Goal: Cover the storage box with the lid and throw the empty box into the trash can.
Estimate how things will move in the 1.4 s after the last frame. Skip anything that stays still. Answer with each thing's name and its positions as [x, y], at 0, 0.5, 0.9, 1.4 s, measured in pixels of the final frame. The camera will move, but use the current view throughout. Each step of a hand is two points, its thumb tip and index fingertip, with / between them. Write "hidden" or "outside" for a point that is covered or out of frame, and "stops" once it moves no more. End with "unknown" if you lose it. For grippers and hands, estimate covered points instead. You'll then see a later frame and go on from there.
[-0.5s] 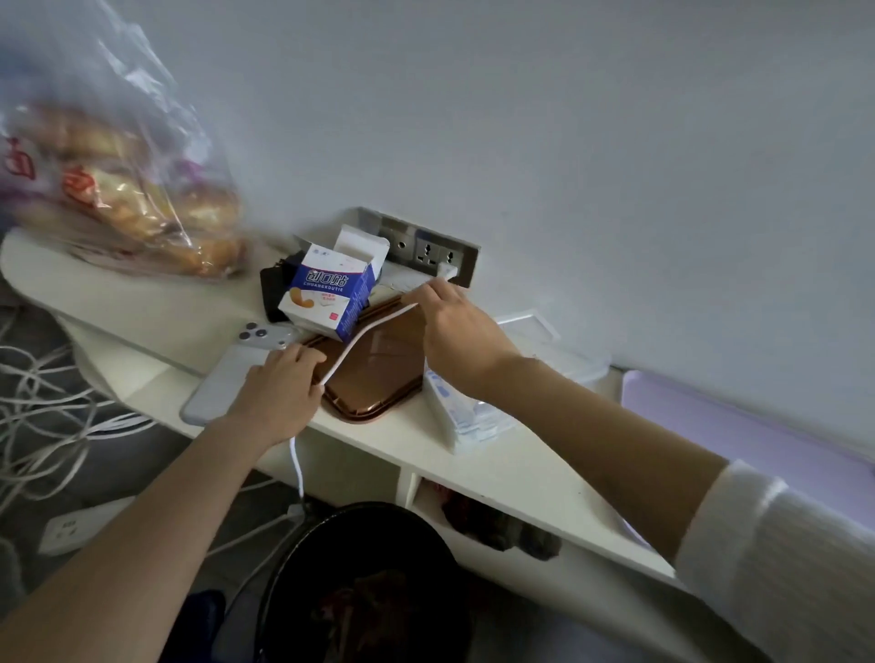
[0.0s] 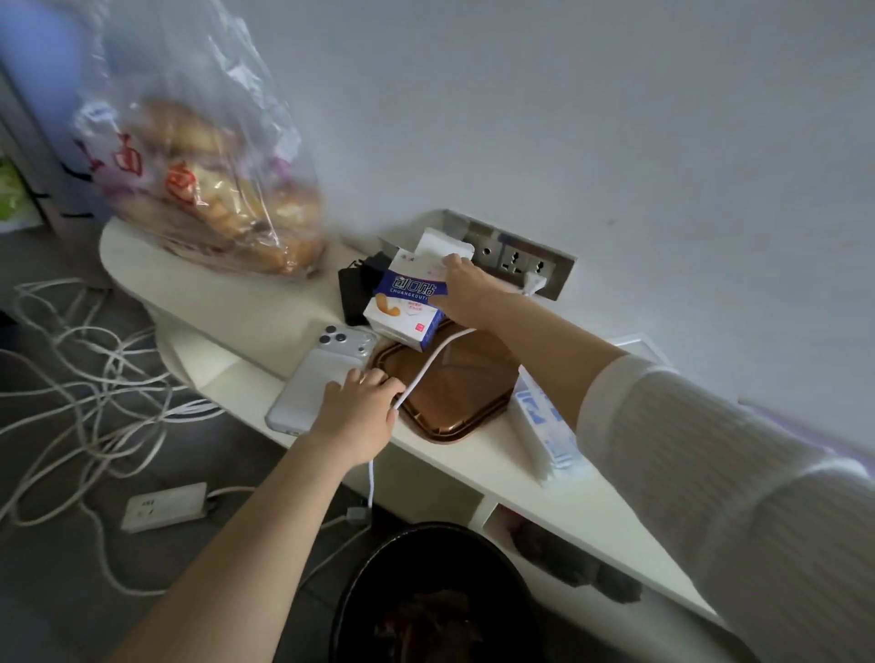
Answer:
blue and white cardboard bandage box: [409, 299] [424, 298] [472, 492] [458, 636]
left hand: [394, 399]/[403, 376] [397, 402]/[402, 379] [384, 462]/[395, 438] [376, 479]/[409, 434]
right hand: [433, 295]/[446, 261] [452, 269]/[461, 259] [491, 450]/[488, 443] [500, 587]/[477, 562]

